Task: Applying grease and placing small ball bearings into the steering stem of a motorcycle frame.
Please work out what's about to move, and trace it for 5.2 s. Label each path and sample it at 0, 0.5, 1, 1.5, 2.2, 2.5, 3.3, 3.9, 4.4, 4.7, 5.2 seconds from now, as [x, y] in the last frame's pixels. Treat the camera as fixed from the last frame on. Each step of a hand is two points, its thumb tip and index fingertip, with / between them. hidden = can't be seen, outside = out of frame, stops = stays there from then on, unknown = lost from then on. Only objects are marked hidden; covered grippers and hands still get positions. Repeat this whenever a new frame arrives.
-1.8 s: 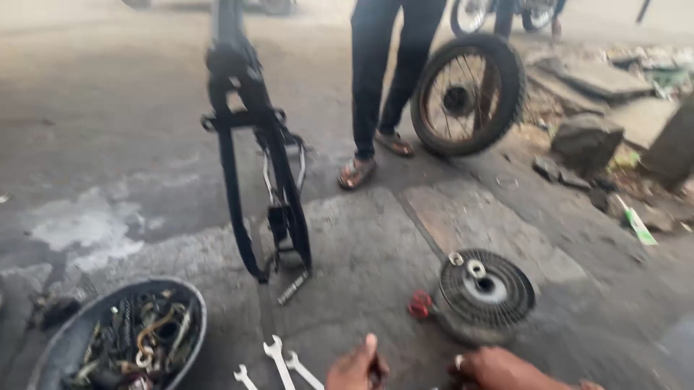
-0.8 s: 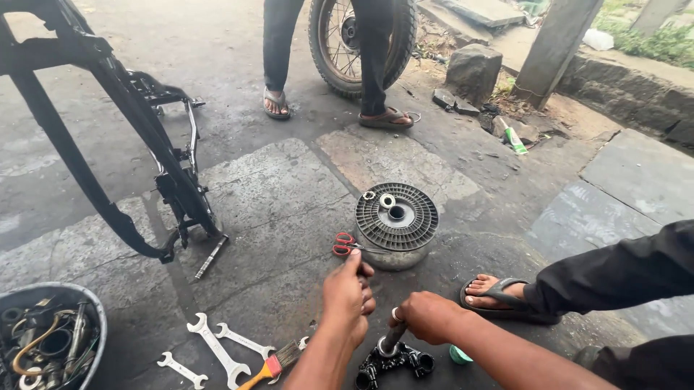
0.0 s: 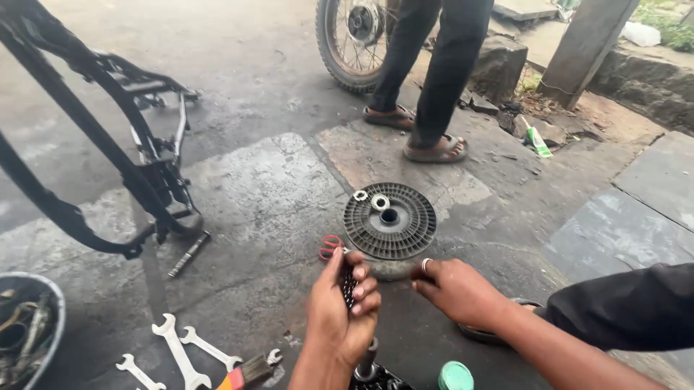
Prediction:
small green grease jar: [454, 380] [436, 357] [431, 271] [363, 286] [346, 293] [379, 287] [388, 300] [352, 293] [395, 373] [412, 376] [478, 362]
round green jar lid: [457, 376] [438, 351] [445, 260] [369, 275] [352, 286] [389, 278] [397, 290] [449, 298] outside outside outside
bunch of small steel ball bearings: [348, 284] hidden hidden hidden hidden hidden hidden hidden hidden hidden outside
left hand: [334, 251]/[353, 261] [393, 325]/[402, 350] [387, 256]/[415, 300] [338, 257]/[370, 295] [320, 259]/[349, 302] [349, 260]/[371, 302] [357, 266]/[384, 314] [322, 266]/[360, 315] [367, 344]/[397, 385] [388, 346]/[414, 377] [372, 369]/outside
right hand: [413, 292]/[413, 284] [435, 359]/[443, 336] [425, 264]/[451, 242] [362, 288]/[390, 252] [358, 310]/[340, 251] [370, 308]/[397, 259] [386, 313]/[406, 280] [443, 328]/[455, 283] outside/[461, 370] outside/[413, 336] [471, 379]/[484, 337]

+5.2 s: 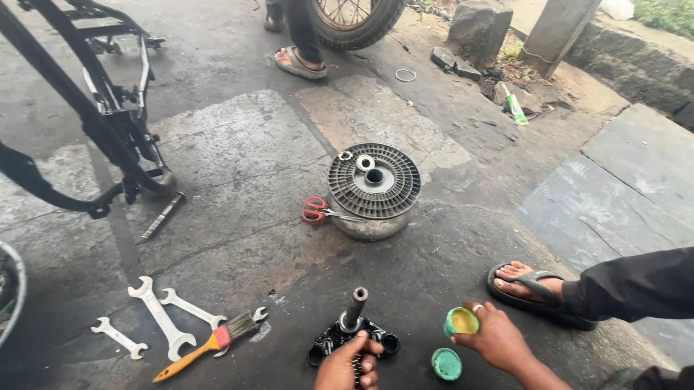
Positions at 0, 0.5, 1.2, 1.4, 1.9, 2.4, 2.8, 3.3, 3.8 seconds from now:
bunch of small steel ball bearings: [357, 366] [319, 357] [306, 344] [304, 342] [277, 359] [302, 368] [313, 371] stops
left hand: [362, 332]/[374, 352] [319, 319]/[337, 329] [300, 305]/[317, 314] [302, 304]/[319, 313] [275, 316]/[293, 325] [301, 326]/[321, 338] [316, 330]/[333, 343] stops
right hand: [454, 339]/[466, 302] [459, 354]/[461, 329] [456, 353]/[457, 335] [458, 355]/[457, 332] [368, 347]/[361, 318] [362, 350]/[356, 312] [362, 350]/[355, 311] [361, 353]/[354, 317] [354, 381]/[365, 324]

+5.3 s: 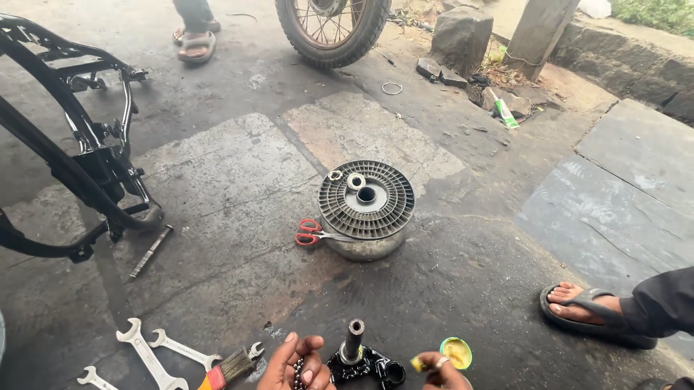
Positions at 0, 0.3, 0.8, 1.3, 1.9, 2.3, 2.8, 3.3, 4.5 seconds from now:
black steering stem with triple clamp: [355, 356] [355, 356] [355, 356] [355, 356] [355, 358] [353, 356] [346, 357] [351, 336] [341, 336]
bunch of small steel ball bearings: [298, 374] [282, 369] hidden hidden hidden hidden hidden hidden hidden
left hand: [293, 336]/[319, 345] [280, 327]/[301, 339] [308, 278]/[304, 316] [371, 323]/[323, 341] [373, 331]/[343, 338] [365, 327]/[338, 347] [360, 334]/[328, 327] [358, 314]/[332, 322] [293, 306]/[294, 339]
right hand: [428, 381]/[421, 359] outside/[368, 368] [351, 387]/[361, 351] outside/[367, 349] outside/[374, 349] outside/[368, 351] outside/[363, 352] [345, 379]/[354, 334] [405, 365]/[415, 332]

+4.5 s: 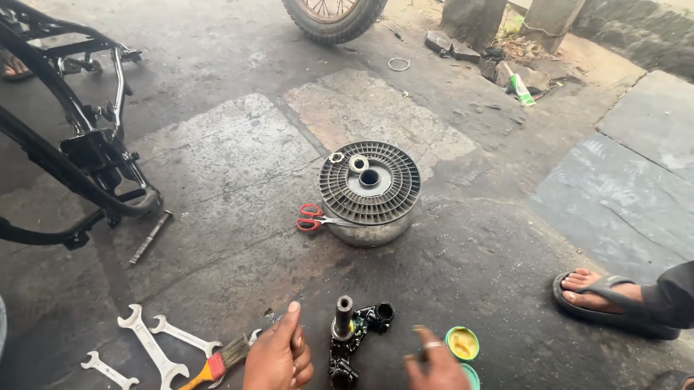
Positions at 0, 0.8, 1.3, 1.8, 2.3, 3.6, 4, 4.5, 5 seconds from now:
left hand: [291, 302]/[293, 336] [287, 286]/[289, 321] [305, 261]/[305, 296] [316, 258]/[318, 292] [317, 262]/[314, 300] [267, 283]/[273, 325] [293, 283]/[301, 325] [328, 297]/[326, 336] [358, 309]/[348, 346]
right hand: [409, 358]/[419, 325] [457, 361]/[465, 336] [361, 359]/[367, 331] [341, 368]/[356, 327] [352, 364]/[361, 335] [465, 341]/[470, 319] [454, 358]/[458, 333] [441, 371]/[447, 348] outside/[385, 364]

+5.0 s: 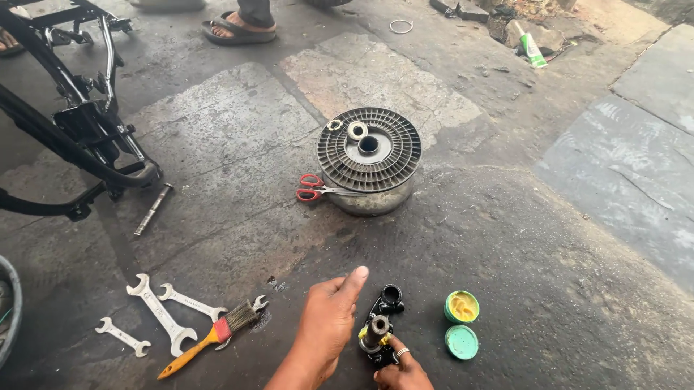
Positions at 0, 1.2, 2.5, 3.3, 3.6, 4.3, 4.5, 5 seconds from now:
black steering stem with triple clamp: [377, 334] [377, 334] [377, 334] [397, 342] [394, 337] [360, 298] [359, 301] [364, 294]
left hand: [362, 269]/[353, 304] [321, 264]/[316, 298] [364, 269]/[360, 305] [414, 354]/[368, 330] [398, 343]/[367, 335] [364, 297]/[350, 317] [363, 291]/[349, 320] [345, 274]/[339, 309]
right hand: [383, 363]/[392, 324] outside/[370, 344] outside/[392, 351] outside/[392, 348] outside/[390, 347] [375, 351]/[375, 331] [367, 361]/[363, 360] [366, 352]/[382, 303]

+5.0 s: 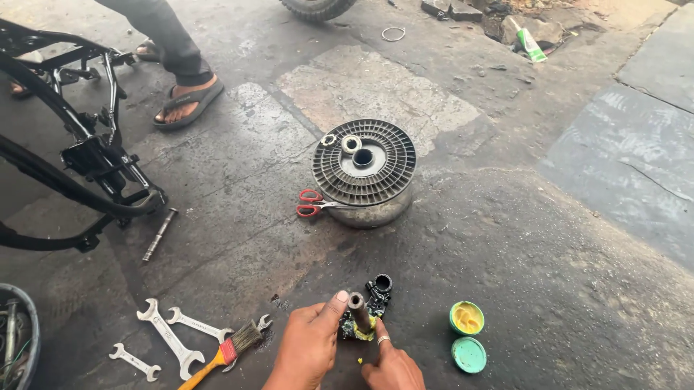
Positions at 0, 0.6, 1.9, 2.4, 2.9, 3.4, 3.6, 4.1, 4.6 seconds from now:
black steering stem with triple clamp: [362, 317] [362, 317] [362, 317] [362, 317] [362, 317] [369, 309] [374, 309] stops
left hand: [339, 296]/[335, 331] [299, 298]/[297, 343] [289, 298]/[289, 346] [284, 301]/[283, 350] [277, 303]/[279, 352] [255, 309]/[261, 362] [247, 309]/[254, 361] [267, 301]/[273, 351] [287, 292]/[292, 336]
right hand: [371, 371]/[385, 319] [384, 365]/[388, 311] [399, 356]/[385, 324] [388, 348]/[389, 321] [368, 363]/[368, 348] [346, 329]/[356, 332] [343, 325]/[348, 337] [390, 347]/[402, 316] [398, 350]/[392, 305]

